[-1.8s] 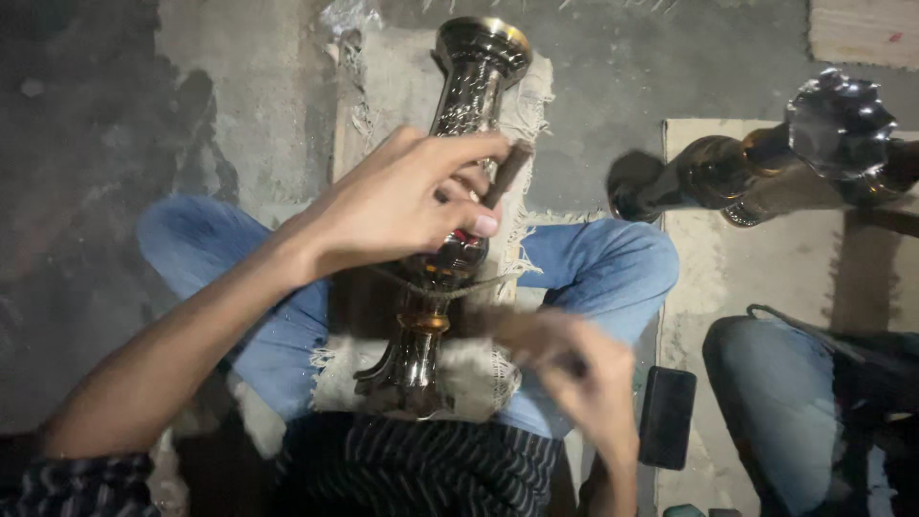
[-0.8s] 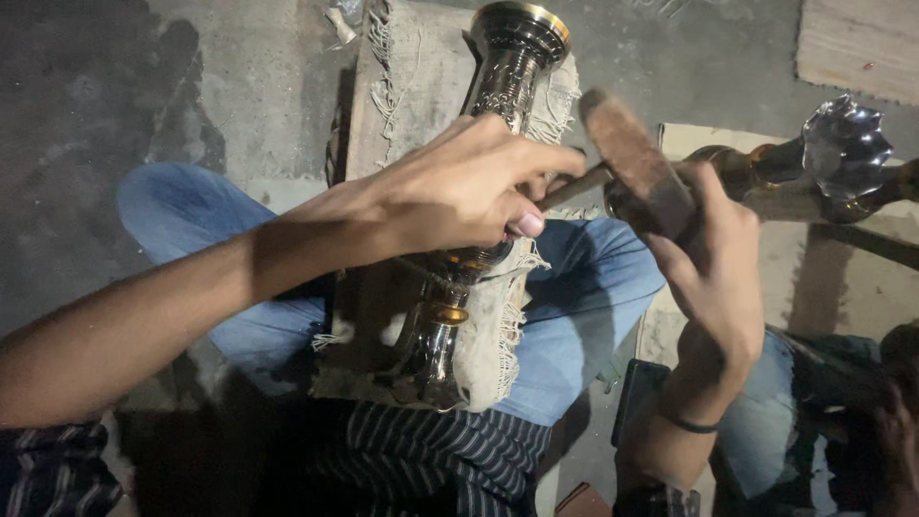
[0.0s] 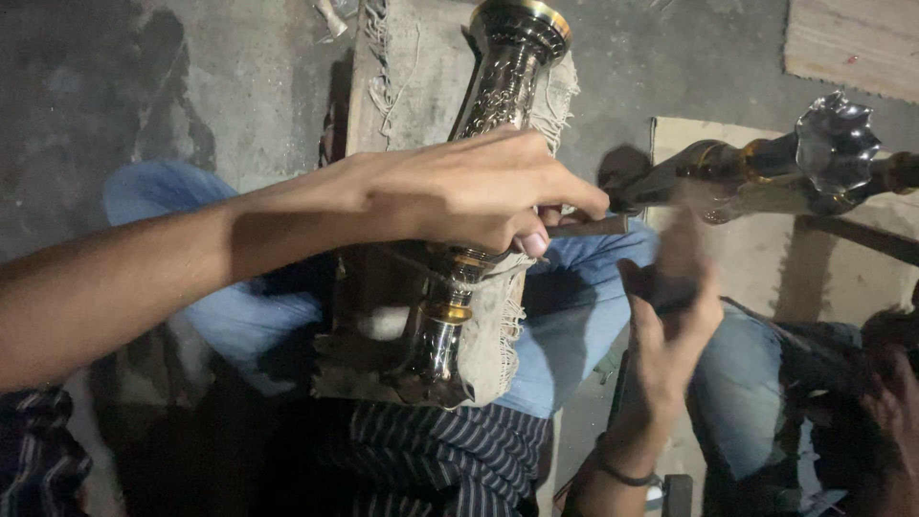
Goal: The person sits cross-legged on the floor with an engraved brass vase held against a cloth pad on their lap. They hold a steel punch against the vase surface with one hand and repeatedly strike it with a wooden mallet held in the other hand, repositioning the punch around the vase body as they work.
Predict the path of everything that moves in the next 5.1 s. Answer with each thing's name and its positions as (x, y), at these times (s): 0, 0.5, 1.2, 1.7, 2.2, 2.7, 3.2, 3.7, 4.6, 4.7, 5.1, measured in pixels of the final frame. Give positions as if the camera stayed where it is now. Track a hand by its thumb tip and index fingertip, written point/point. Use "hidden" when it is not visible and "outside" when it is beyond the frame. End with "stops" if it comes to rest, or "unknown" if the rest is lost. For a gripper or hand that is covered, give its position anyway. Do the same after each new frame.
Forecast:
steel punch: (577, 230) (578, 269) (576, 234) (576, 248) (533, 195) (473, 190) (495, 173) (521, 174) (508, 195) (504, 199) (510, 184)
wooden mallet stick: (678, 258) (742, 332) (665, 320) (665, 261) (739, 139) (556, 117) (658, 198) (655, 162) (643, 135) (567, 168) (616, 158)
left hand: (540, 228)/(590, 217) (534, 266)/(614, 261) (540, 251)/(590, 235) (541, 247)/(574, 253) (517, 216)/(534, 183) (472, 202)/(473, 183) (509, 193)/(500, 184) (503, 200)/(519, 166) (493, 217)/(496, 209) (495, 215)/(495, 219) (509, 201)/(508, 176)
right hand: (626, 283)/(668, 247) (632, 311)/(699, 301) (596, 326)/(645, 312) (625, 284)/(660, 252) (657, 217)/(702, 140) (638, 166)/(602, 112) (604, 221)/(646, 208) (631, 205)/(669, 174) (662, 187)/(656, 89) (654, 203)/(633, 113) (643, 210)/(653, 126)

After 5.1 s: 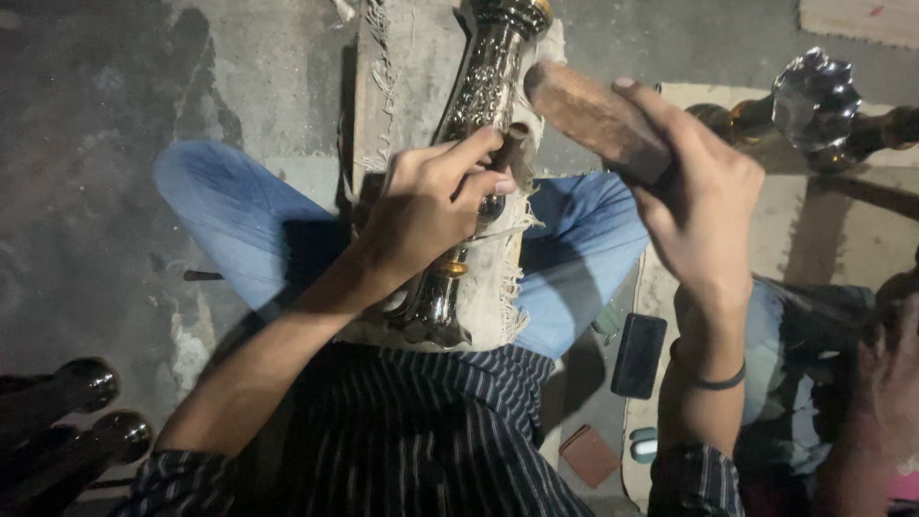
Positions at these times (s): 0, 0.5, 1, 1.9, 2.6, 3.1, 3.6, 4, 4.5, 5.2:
steel punch: (505, 154) (508, 156) (530, 153) (564, 197) (564, 219) (569, 226) (514, 160) (519, 163) (539, 176) (559, 208)
wooden mallet stick: (603, 125) (605, 102) (720, 68) (707, 237) (659, 258) (590, 275) (634, 212) (811, 101) (620, 162) (702, 231)
left hand: (504, 170)/(503, 146) (504, 172)/(509, 136) (512, 175)/(526, 145) (533, 212)/(585, 184) (530, 218)/(588, 207) (530, 222)/(577, 224) (502, 186)/(498, 177) (495, 190)/(491, 184) (513, 178)/(539, 165) (524, 200)/(592, 189)
right hand: (632, 174)/(634, 93) (662, 155)/(659, 58) (670, 149)/(669, 87) (622, 228)/(687, 212) (591, 254)/(662, 246) (558, 273)/(605, 256) (581, 235)/(597, 231) (666, 187)/(719, 130) (676, 221)/(692, 144) (610, 246)/(667, 218)

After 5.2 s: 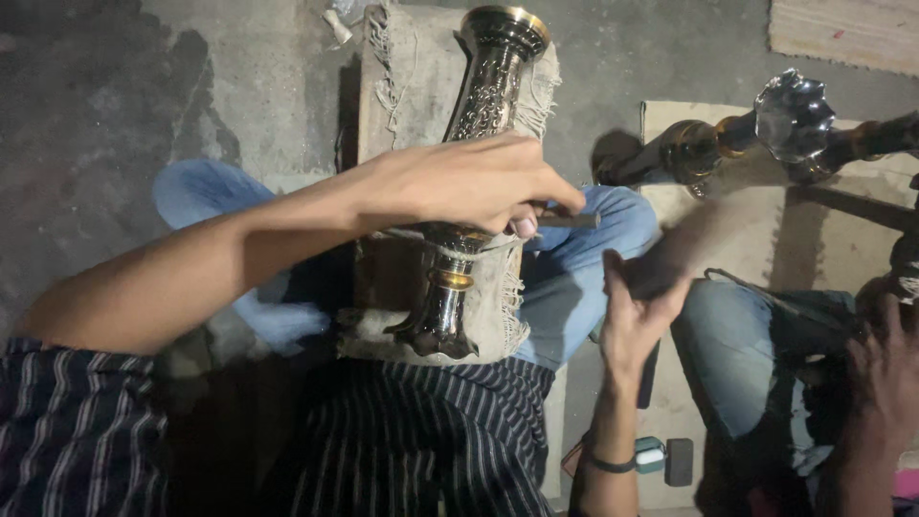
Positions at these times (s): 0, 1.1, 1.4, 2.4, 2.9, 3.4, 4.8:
steel punch: (557, 221) (557, 200) (549, 198) (506, 160) (482, 139) (560, 219) (525, 195)
wooden mallet stick: (692, 241) (726, 197) (750, 174) (494, 175) (719, 239) (673, 243) (608, 164)
left hand: (523, 214)/(588, 202) (527, 207)/(552, 192) (523, 207)/(556, 183) (458, 203)/(471, 205) (495, 177)/(495, 150) (526, 229)/(554, 218) (502, 207)/(521, 200)
right hand: (604, 257)/(658, 229) (640, 239)/(692, 200) (644, 229)/(700, 175) (623, 159)/(548, 128) (611, 208)/(636, 197) (600, 247)/(618, 239) (634, 201)/(651, 136)

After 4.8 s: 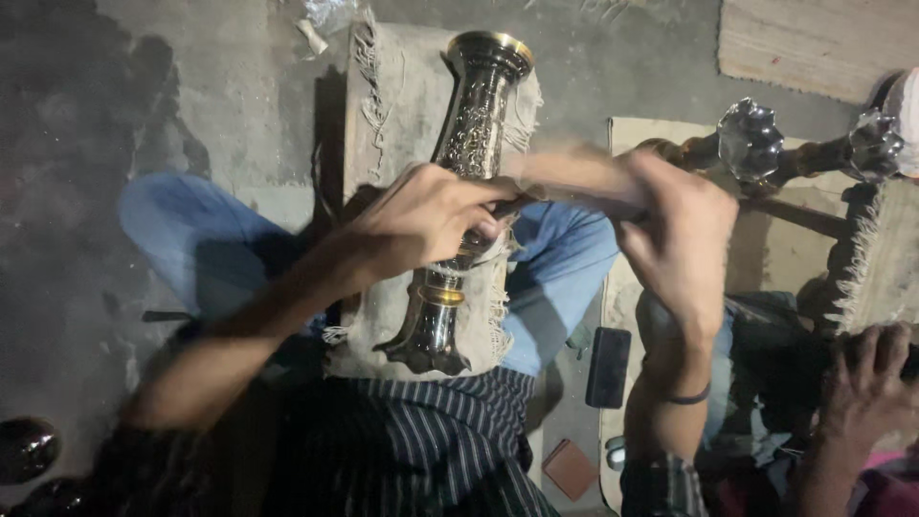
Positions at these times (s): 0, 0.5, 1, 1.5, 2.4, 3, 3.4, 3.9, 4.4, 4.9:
steel punch: (507, 208) (475, 202) (442, 195) (524, 208) (535, 230) (535, 251) (490, 108) (521, 189) (546, 217) (549, 219)
wooden mallet stick: (586, 180) (538, 159) (539, 157) (630, 211) (635, 240) (598, 284) (478, 385) (411, 399) (627, 265) (605, 233)
left hand: (485, 220)/(503, 213) (470, 218)/(478, 197) (447, 204)/(455, 202) (502, 221)/(526, 200) (506, 235)/(548, 221) (486, 239)/(550, 243) (478, 147)/(488, 126) (500, 221)/(533, 169) (511, 241)/(525, 212) (511, 227)/(543, 217)
right hand: (610, 214)/(626, 154) (622, 184)/(609, 115) (634, 180)/(599, 134) (586, 229)/(610, 212) (605, 258)/(624, 239) (577, 279)/(597, 266) (497, 372)/(474, 332) (454, 390)/(443, 361) (580, 273)/(590, 267) (579, 262)/(621, 216)

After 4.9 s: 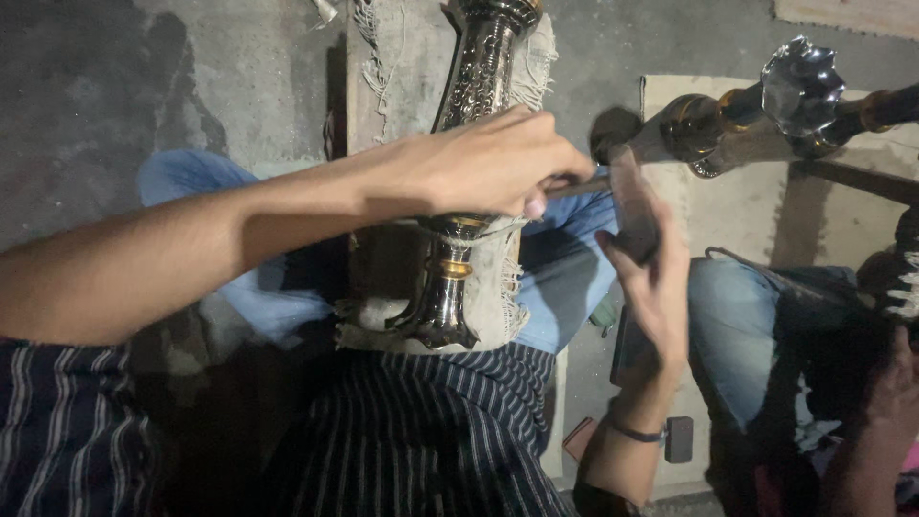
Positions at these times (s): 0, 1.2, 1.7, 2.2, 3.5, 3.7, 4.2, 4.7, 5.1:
steel punch: (569, 190) (565, 201) (567, 205) (557, 184) (568, 209) (569, 194) (572, 210) (565, 191) (541, 181)
wooden mallet stick: (632, 204) (645, 244) (664, 227) (671, 194) (700, 239) (645, 239) (645, 232) (731, 189) (775, 131)
left hand: (528, 198)/(562, 187) (528, 211)/(585, 181) (535, 212)/(594, 186) (510, 185)/(549, 173) (533, 205)/(597, 187) (539, 210)/(567, 187) (526, 220)/(581, 198) (515, 171)/(585, 166) (499, 187)/(535, 176)
right hand: (603, 235)/(650, 185) (590, 257)/(634, 223) (589, 248)/(637, 205) (648, 232)/(693, 164) (616, 248)/(657, 224) (590, 256)/(624, 234) (604, 240)/(647, 224) (645, 236)/(665, 192) (685, 219)/(688, 148)

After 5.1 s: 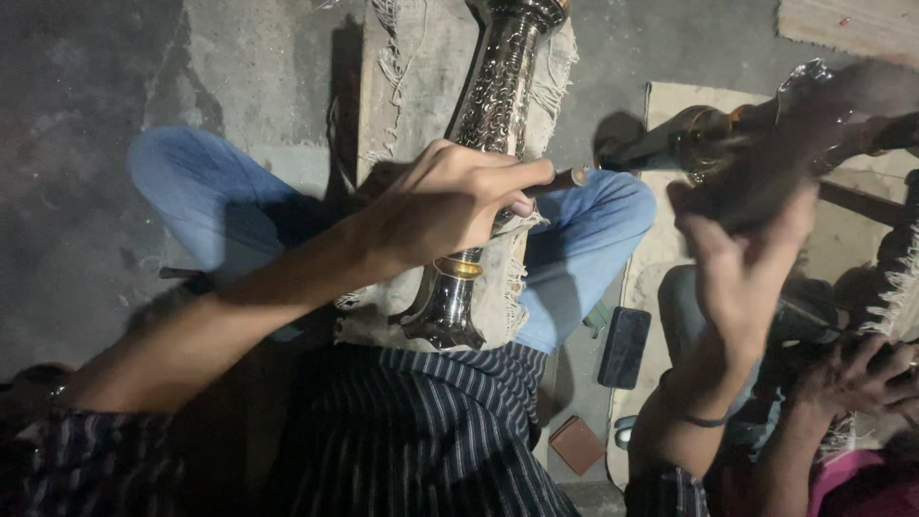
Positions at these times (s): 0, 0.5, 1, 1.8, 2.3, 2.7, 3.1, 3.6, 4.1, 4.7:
steel punch: (550, 184) (569, 202) (571, 220) (577, 219) (571, 188) (548, 175) (554, 182) (575, 219) (552, 117) (569, 224)
wooden mallet stick: (783, 151) (729, 207) (669, 256) (646, 245) (765, 181) (767, 117) (749, 162) (670, 261) (665, 255) (689, 258)
left hand: (507, 187)/(545, 178) (532, 203)/(584, 184) (527, 217)/(592, 208) (538, 221)/(575, 219) (529, 198)/(577, 165) (508, 190)/(542, 166) (514, 182)/(551, 169) (519, 207)/(595, 194) (537, 155)/(567, 115) (529, 221)/(587, 211)
right hand: (687, 229)/(697, 161) (628, 238)/(666, 199) (613, 261)/(661, 234) (620, 258)/(661, 228) (688, 210)/(726, 155) (668, 205)/(710, 95) (693, 229)/(740, 143) (639, 274)/(692, 220) (606, 276)/(652, 242) (632, 259)/(661, 246)

